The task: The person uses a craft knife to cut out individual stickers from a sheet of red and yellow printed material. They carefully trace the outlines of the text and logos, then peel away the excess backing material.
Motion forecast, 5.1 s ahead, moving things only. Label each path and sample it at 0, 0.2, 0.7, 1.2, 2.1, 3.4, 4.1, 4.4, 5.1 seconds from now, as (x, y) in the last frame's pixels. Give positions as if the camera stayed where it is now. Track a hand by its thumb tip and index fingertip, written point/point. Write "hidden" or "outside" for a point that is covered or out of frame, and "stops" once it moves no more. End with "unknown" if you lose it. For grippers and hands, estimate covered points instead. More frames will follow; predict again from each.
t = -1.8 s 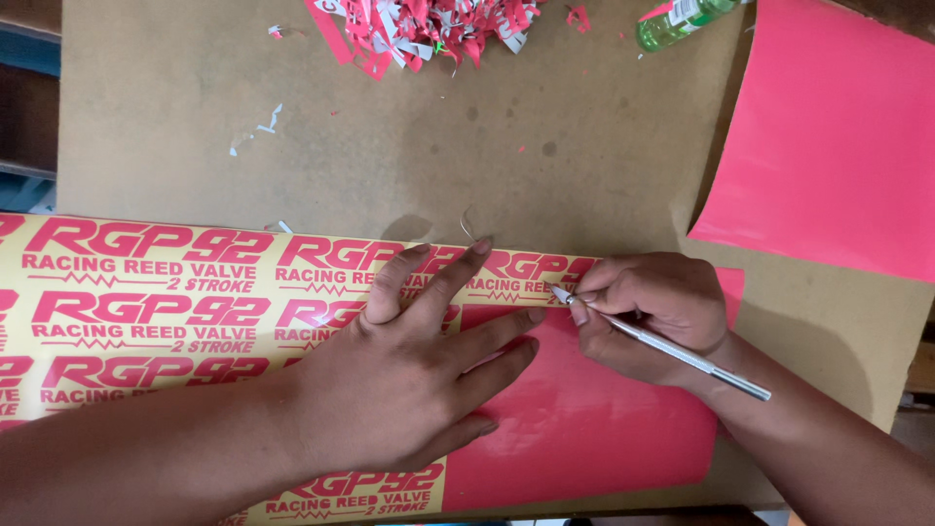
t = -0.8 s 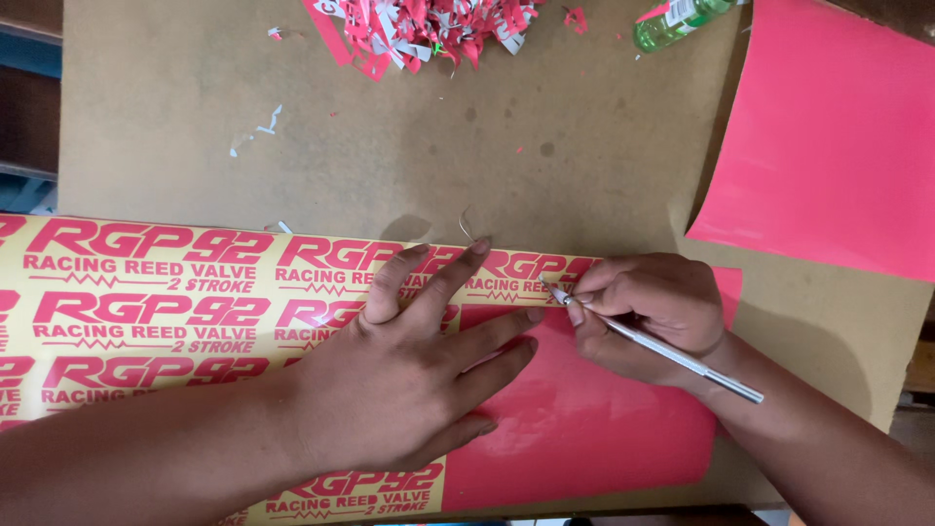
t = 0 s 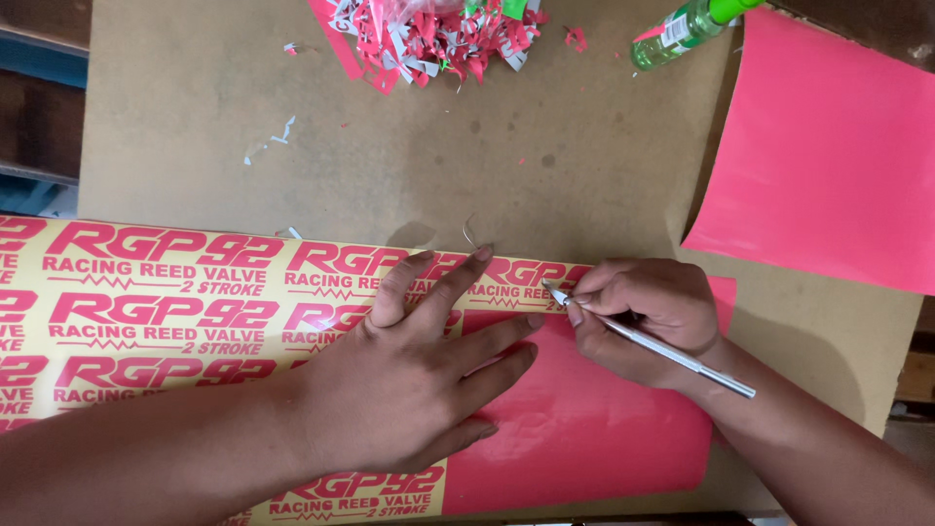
silver craft knife: (654, 343) (663, 344) (657, 348) (706, 234) (610, 137) (612, 338) stops
left hand: (492, 424)/(526, 350) (492, 424)/(525, 351) (491, 426)/(525, 349) (490, 434)/(527, 354) (486, 439)/(519, 360) (492, 434)/(512, 337) stops
right hand: (568, 309)/(588, 317) (574, 308)/(596, 316) (569, 310)/(600, 324) (620, 225)/(642, 233) (575, 114)/(579, 110) (525, 282)/(550, 305) stops

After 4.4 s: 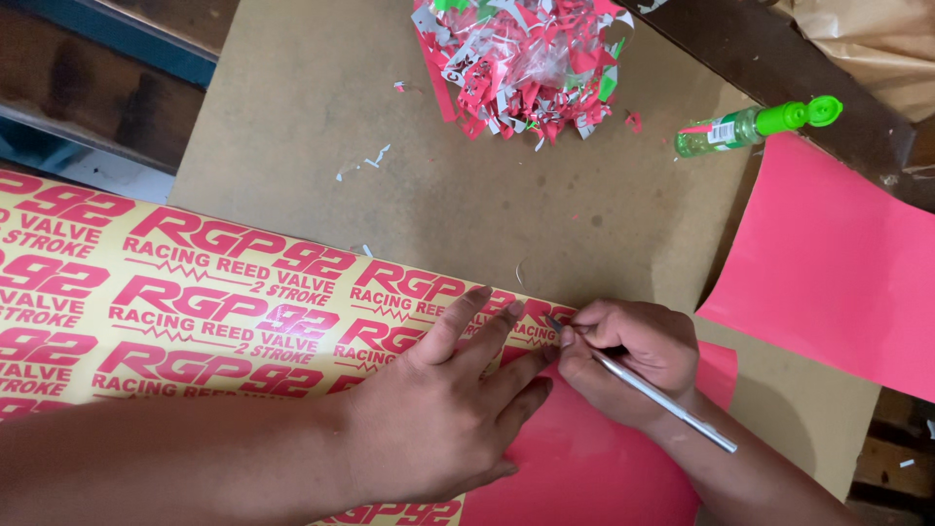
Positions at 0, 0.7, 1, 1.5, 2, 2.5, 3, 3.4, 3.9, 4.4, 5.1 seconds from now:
silver craft knife: (646, 389) (647, 390) (645, 389) (644, 389) (642, 390) (645, 391) (638, 388) (638, 389) (638, 390) (635, 390) (681, 345)
right hand: (567, 327)/(591, 352) (568, 328)/(596, 357) (564, 330)/(588, 357) (564, 327)/(590, 356) (560, 330)/(588, 357) (566, 328)/(593, 354) (558, 327)/(588, 355) (556, 330)/(588, 358) (560, 328)/(590, 356) (554, 330)/(588, 357) (598, 320)/(634, 341)

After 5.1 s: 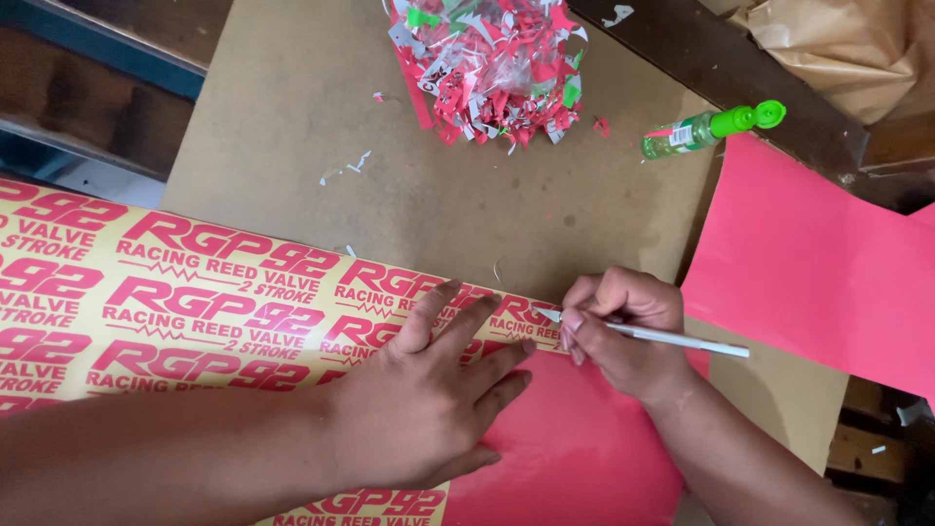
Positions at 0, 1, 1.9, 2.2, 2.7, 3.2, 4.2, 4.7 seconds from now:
silver craft knife: (646, 333) (605, 293) (693, 396) (683, 403) stops
left hand: (496, 459)/(523, 373) (495, 467)/(523, 380) (509, 457)/(532, 379) (510, 454)/(530, 377) (512, 452)/(531, 376) (517, 449)/(531, 372) stops
right hand: (569, 311)/(603, 331) (580, 264)/(568, 238) (620, 349)/(633, 363) (608, 344)/(633, 368) stops

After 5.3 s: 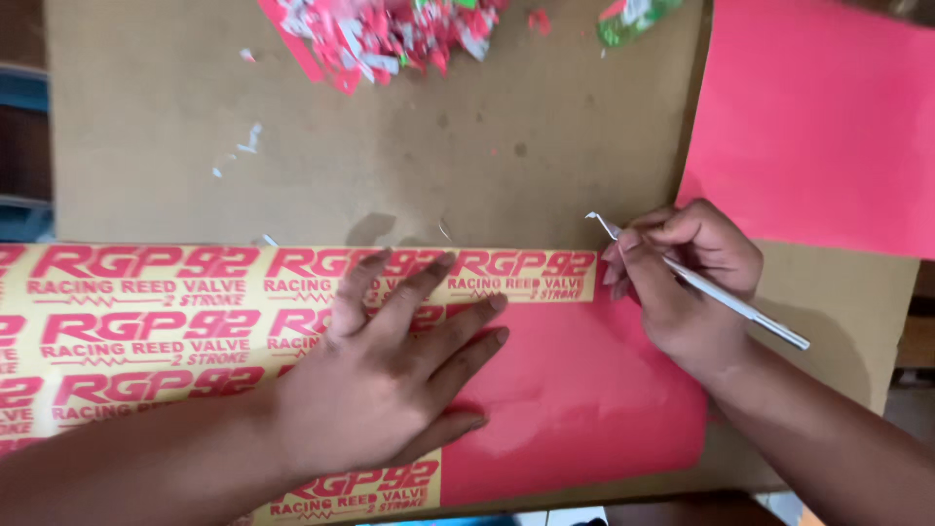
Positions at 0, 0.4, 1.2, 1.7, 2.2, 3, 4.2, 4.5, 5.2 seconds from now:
silver craft knife: (701, 283) (648, 56) (699, 346) (721, 309) (637, 379) (616, 354) (566, 347) stops
left hand: (486, 413)/(496, 331) (471, 374)/(505, 343) (488, 428)/(499, 343) (491, 420)/(496, 339) (487, 415)/(496, 334) (490, 386)/(486, 303) (452, 387)/(419, 200) (459, 381)/(378, 165) (460, 380)/(394, 172)
right hand: (628, 233)/(654, 255) (578, 5)/outside (627, 300)/(646, 306) (646, 271)/(670, 285) (572, 323)/(593, 322) (528, 304)/(543, 316) (481, 299)/(510, 317) stops

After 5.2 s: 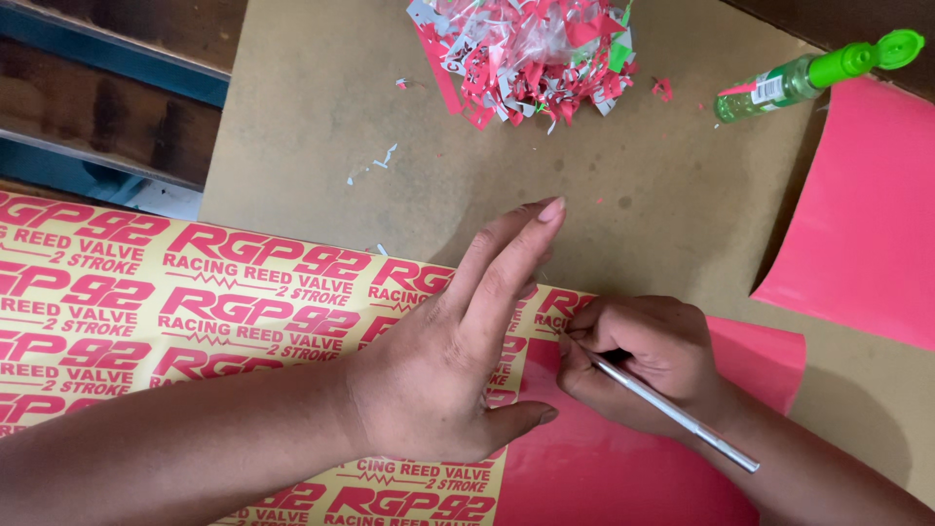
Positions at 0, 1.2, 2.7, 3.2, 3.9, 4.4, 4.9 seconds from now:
silver craft knife: (657, 399) (652, 391) (656, 417) (656, 416) (666, 412) (681, 418) (703, 432)
left hand: (556, 418)/(552, 208) (562, 415)/(528, 188) (552, 405)/(541, 207) (553, 406)/(545, 214) (555, 409)/(547, 214) (556, 414)/(546, 210) (556, 407)/(553, 218)
right hand: (568, 333)/(600, 359) (573, 323)/(593, 341) (570, 336)/(608, 369) (571, 336)/(610, 369) (577, 331)/(610, 361) (592, 335)/(611, 347) (606, 348)/(639, 365)

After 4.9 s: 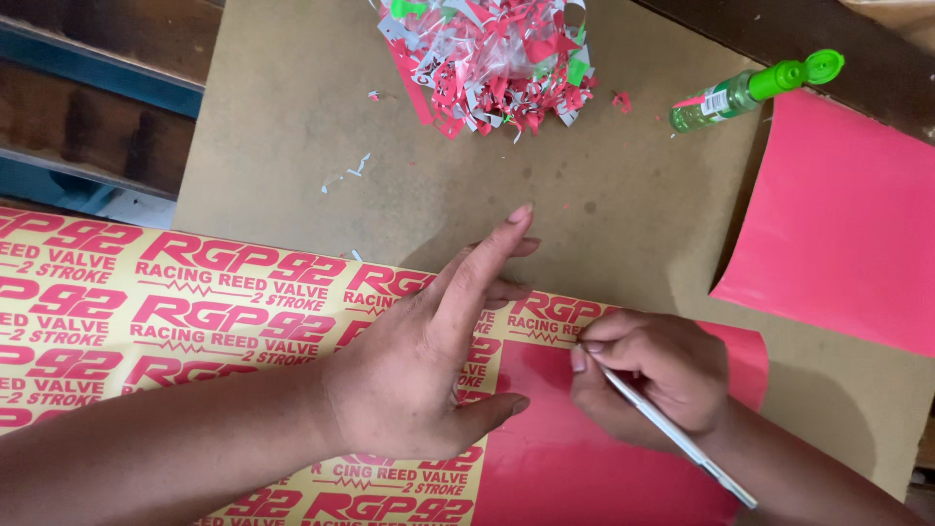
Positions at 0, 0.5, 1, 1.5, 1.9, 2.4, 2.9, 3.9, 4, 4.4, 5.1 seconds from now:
silver craft knife: (663, 421) (672, 424) (691, 425) (701, 417) (698, 416) (701, 416) (698, 414) (621, 416) (617, 414) (639, 420) (634, 421)
left hand: (526, 402)/(516, 221) (512, 399)/(529, 232) (520, 396)/(536, 237) (520, 396)/(537, 243) (520, 397)/(537, 245) (519, 394)/(535, 242) (521, 393)/(535, 244) (525, 425)/(523, 215) (525, 424)/(521, 214) (528, 419)/(521, 216) (516, 371)/(539, 264)
right hand: (574, 345)/(604, 360) (591, 355)/(617, 367) (607, 350)/(643, 374) (615, 347)/(648, 373) (611, 344)/(648, 371) (615, 345)/(648, 372) (609, 345)/(642, 371) (560, 354)/(578, 357) (555, 357)/(575, 361) (574, 365)/(595, 364) (562, 360)/(575, 357)

